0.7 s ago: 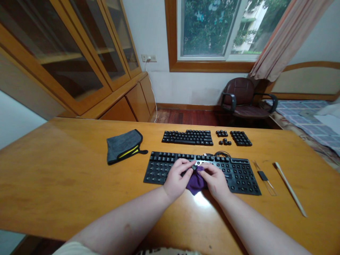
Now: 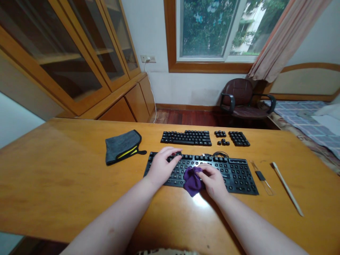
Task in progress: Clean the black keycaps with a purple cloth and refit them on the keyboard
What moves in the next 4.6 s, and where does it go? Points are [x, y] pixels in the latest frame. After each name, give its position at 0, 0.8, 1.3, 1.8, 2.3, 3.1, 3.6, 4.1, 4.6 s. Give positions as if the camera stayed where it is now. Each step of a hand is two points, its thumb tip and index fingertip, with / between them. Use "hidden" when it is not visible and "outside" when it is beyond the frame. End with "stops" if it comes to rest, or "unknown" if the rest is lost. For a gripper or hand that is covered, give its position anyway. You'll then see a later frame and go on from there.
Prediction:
left hand: [179, 157]/[182, 151] [176, 158]/[178, 156] [176, 159]/[177, 157] [176, 160]/[177, 159] [177, 162]/[178, 162] [177, 162]/[179, 155] [176, 157]/[178, 154] [176, 159]/[177, 156] [180, 139]/[181, 138]

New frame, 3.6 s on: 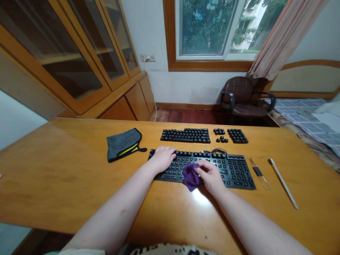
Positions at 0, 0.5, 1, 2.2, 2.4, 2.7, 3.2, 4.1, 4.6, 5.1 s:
black keycap: [179, 130] [179, 130] hidden [186, 127] [186, 125] [186, 122] [188, 150] [191, 167] stops
left hand: [175, 154]/[177, 151] [175, 156]/[177, 153] [179, 136]/[180, 135] [186, 127]/[187, 127] [186, 128]/[186, 127] [187, 123]/[186, 122] [189, 153]/[190, 147] [191, 170]/[190, 169] [190, 170]/[190, 168] [192, 172]/[190, 166]
right hand: [195, 168]/[194, 170] [194, 168]/[194, 170] [194, 168]/[194, 170] [195, 167]/[194, 169] [195, 167]/[194, 169] [195, 168]/[194, 169] [199, 163]/[197, 162] [194, 168]/[192, 169] stops

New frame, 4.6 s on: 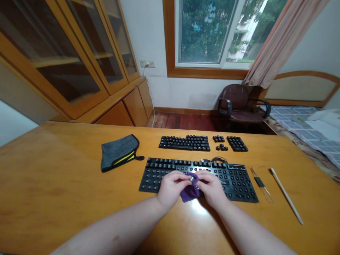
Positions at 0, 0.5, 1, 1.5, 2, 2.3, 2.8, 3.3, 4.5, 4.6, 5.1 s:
left hand: [190, 182]/[190, 180] [192, 184]/[190, 178] [190, 179]/[190, 172] [189, 179]/[190, 176] [190, 181]/[191, 180] [189, 180]/[191, 179] [190, 180]/[191, 178] [189, 183]/[193, 182] [191, 184]/[194, 180] stops

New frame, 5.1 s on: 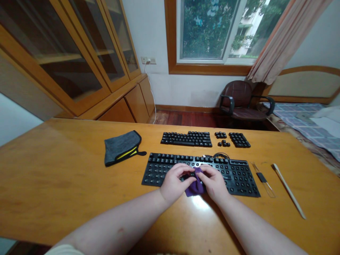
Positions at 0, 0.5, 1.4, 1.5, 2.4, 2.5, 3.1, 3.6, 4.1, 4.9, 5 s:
black keycap: [193, 174] [177, 156] [181, 159] [181, 159] [181, 159] [181, 159] [181, 159] hidden hidden [181, 157] [181, 157]
left hand: [194, 178]/[195, 172] [175, 159]/[180, 153] [179, 163]/[184, 159] [179, 163]/[184, 160] [180, 165]/[183, 163] [180, 165]/[183, 164] [180, 163]/[184, 160] [180, 160]/[182, 154] [181, 161]/[183, 154] [185, 145]/[186, 145] [185, 136]/[185, 137]

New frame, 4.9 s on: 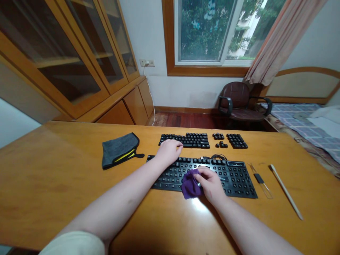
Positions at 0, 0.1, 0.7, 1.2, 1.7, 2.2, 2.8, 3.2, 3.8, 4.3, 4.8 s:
black keycap: [184, 137] [184, 136] [187, 131] [186, 127] [183, 152] [189, 176] stops
left hand: [183, 147]/[184, 147] [183, 138]/[183, 139] [188, 133]/[187, 134] [187, 128]/[187, 128] [181, 153]/[181, 151] [188, 179]/[190, 173] [186, 180]/[187, 177] [186, 180]/[187, 176] [187, 181]/[188, 176] [187, 179]/[189, 173] [188, 181]/[187, 173]

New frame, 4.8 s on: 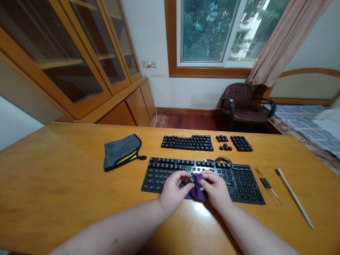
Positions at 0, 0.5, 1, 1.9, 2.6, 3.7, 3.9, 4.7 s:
black keycap: [192, 179] [193, 181] [193, 181] [193, 182] [192, 183] [192, 177] [192, 179] [185, 160]
left hand: [192, 185]/[191, 177] [190, 183]/[192, 181] [190, 183]/[192, 181] [190, 186]/[193, 183] [189, 185]/[193, 183] [191, 182]/[192, 176] [194, 186]/[192, 176] [185, 161]/[188, 158]
right hand: [199, 179]/[197, 180] [196, 184]/[194, 184] [195, 185]/[193, 182] [194, 186]/[194, 181] [193, 187]/[194, 183] [197, 180]/[195, 182] stops

